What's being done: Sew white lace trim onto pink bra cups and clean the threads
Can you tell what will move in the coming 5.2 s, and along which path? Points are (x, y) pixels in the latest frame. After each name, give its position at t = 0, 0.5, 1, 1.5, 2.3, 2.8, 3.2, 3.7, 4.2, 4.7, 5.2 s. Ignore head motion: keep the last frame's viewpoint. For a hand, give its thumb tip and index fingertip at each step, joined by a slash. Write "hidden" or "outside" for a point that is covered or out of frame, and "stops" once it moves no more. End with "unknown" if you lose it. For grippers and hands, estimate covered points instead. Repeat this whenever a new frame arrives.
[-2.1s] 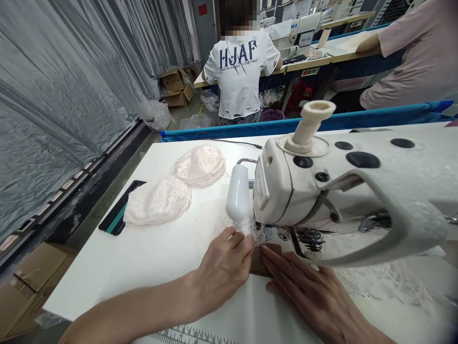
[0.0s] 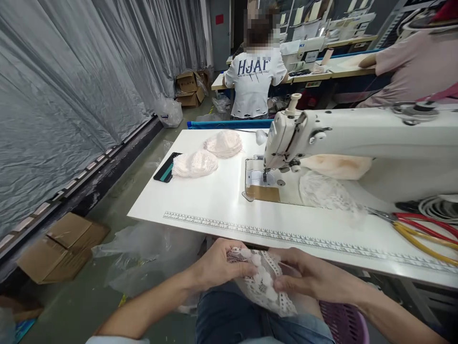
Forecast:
white lace bra cup piece: (263, 279) (263, 273) (261, 261) (239, 207) (243, 195) (238, 194) (238, 198) (237, 188) (237, 187) (238, 183) (241, 176)
left hand: (262, 269)/(255, 268) (269, 283)/(259, 266) (261, 251)/(252, 254) (256, 181)/(252, 185) (256, 167)/(256, 170) (268, 194)/(269, 197) (265, 193)/(267, 198) (261, 184)/(265, 186) (259, 187)/(266, 189) (261, 183)/(267, 184) (262, 178)/(266, 182)
right hand: (271, 280)/(273, 280) (278, 282)/(272, 271) (271, 253)/(273, 260) (262, 193)/(274, 208) (286, 192)/(269, 190) (286, 187)/(273, 179) (277, 191)/(264, 178) (287, 193)/(270, 191) (285, 190)/(268, 188) (288, 192)/(269, 189) (292, 189)/(271, 183)

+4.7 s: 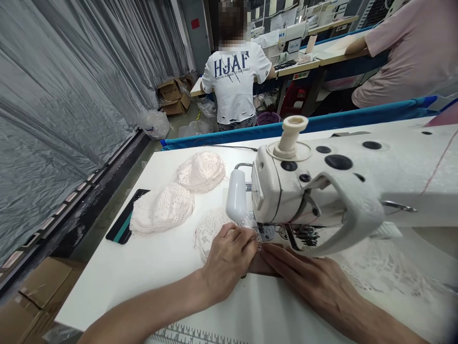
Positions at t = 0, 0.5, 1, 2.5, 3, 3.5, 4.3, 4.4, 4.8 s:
white lace bra cup piece: (220, 231) (223, 219) (225, 221) (268, 300) (320, 303) (402, 308) stops
white lace bra cup piece: (383, 270) (383, 270) (383, 270) (401, 278) hidden outside (268, 312) (265, 312) (262, 328)
left hand: (250, 243)/(259, 244) (250, 234)/(258, 237) (259, 245)/(263, 248) outside outside (243, 307)/(246, 273) (268, 292)/(253, 281) (268, 289)/(254, 281) (266, 296)/(254, 285)
right hand: (294, 264)/(263, 255) (300, 258)/(265, 244) (291, 265)/(265, 260) (371, 274)/(356, 276) unknown

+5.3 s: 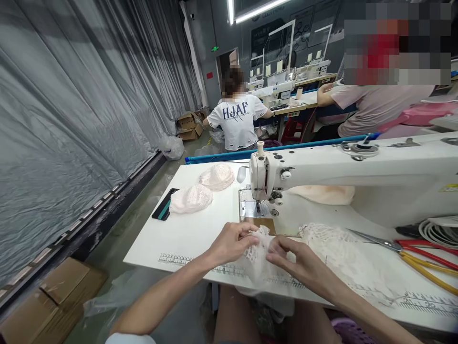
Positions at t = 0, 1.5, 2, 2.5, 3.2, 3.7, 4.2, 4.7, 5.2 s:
white lace bra cup piece: (261, 260) (267, 237) (265, 235) (262, 220) (262, 219) (265, 219) (267, 219) (264, 218) (263, 216)
left hand: (262, 237)/(264, 237) (253, 224)/(259, 224) (257, 225)/(263, 226) (254, 208)/(256, 215) (258, 224)/(259, 230) (261, 214)/(265, 219) (270, 217)/(267, 220) (265, 231)/(265, 228) (260, 227)/(263, 230)
right hand: (270, 250)/(280, 257) (275, 220)/(278, 227) (274, 229)/(267, 224) (272, 213)/(265, 209) (264, 237)/(266, 230) (268, 227)/(268, 222) (275, 220)/(271, 220) (275, 227)/(270, 233) (277, 231)/(268, 234)

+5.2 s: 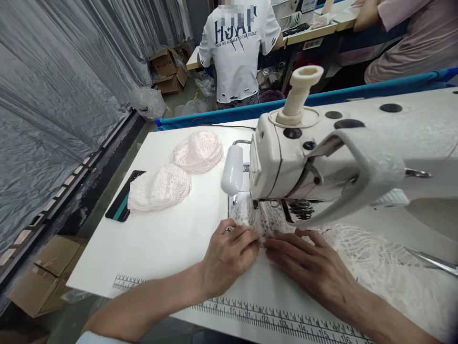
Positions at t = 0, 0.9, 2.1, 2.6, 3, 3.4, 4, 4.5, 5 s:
white lace bra cup piece: (260, 223) (259, 217) (251, 205) (251, 201) (249, 193) (232, 208) (224, 262) stops
left hand: (255, 241)/(259, 246) (256, 246)/(264, 242) (251, 221)/(257, 221) (243, 216)/(249, 218) (245, 205)/(248, 211) (227, 240)/(236, 245) (251, 238)/(263, 234) (238, 220)/(238, 223) (235, 218)/(238, 220)
right hand: (283, 256)/(268, 254) (271, 286)/(267, 246) (271, 251)/(260, 220) (272, 245)/(261, 217) (278, 228)/(268, 218) (259, 251)/(260, 226) (279, 264)/(260, 261) (275, 253)/(261, 249) (273, 246)/(257, 243)

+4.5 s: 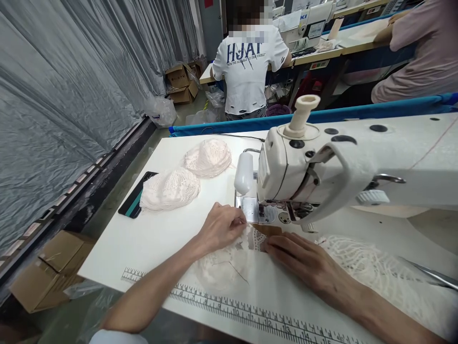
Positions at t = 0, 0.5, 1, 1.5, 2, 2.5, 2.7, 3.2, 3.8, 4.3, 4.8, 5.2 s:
white lace bra cup piece: (230, 260) (230, 260) (231, 256) (235, 229) (231, 209) (230, 204) (228, 203) (226, 198) (233, 206) (238, 227) (245, 267) (237, 343)
left hand: (244, 224)/(243, 227) (241, 221)/(244, 225) (240, 213)/(242, 207) (254, 217)/(253, 220) (252, 204)/(249, 212) (255, 225)/(260, 230) (255, 224)/(260, 227) (252, 219)/(255, 224) (264, 244)/(261, 236) (210, 246)/(210, 240) (242, 300)/(245, 270) outside/(236, 326)
right hand: (279, 256)/(266, 252) (278, 251)/(263, 246) (280, 251)/(265, 249) (276, 244)/(266, 241) (271, 241)/(266, 229) (274, 247)/(268, 241) (275, 246)/(267, 239) (272, 245)/(263, 230) (282, 247)/(271, 230) (212, 255)/(214, 250) (255, 311)/(247, 287) (244, 331)/(250, 337)

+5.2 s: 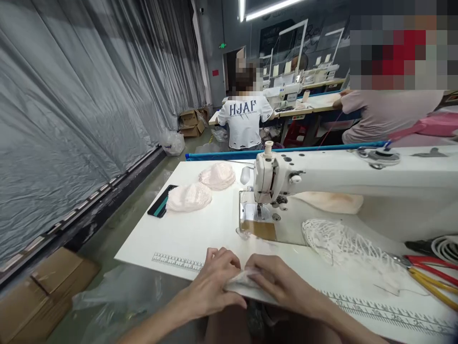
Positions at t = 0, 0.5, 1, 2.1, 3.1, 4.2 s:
white lace bra cup piece: (247, 282) outside outside outside outside outside
left hand: (251, 294)/(245, 279) outside/(272, 340) outside outside outside outside
right hand: (251, 267)/(255, 276) outside outside outside outside outside

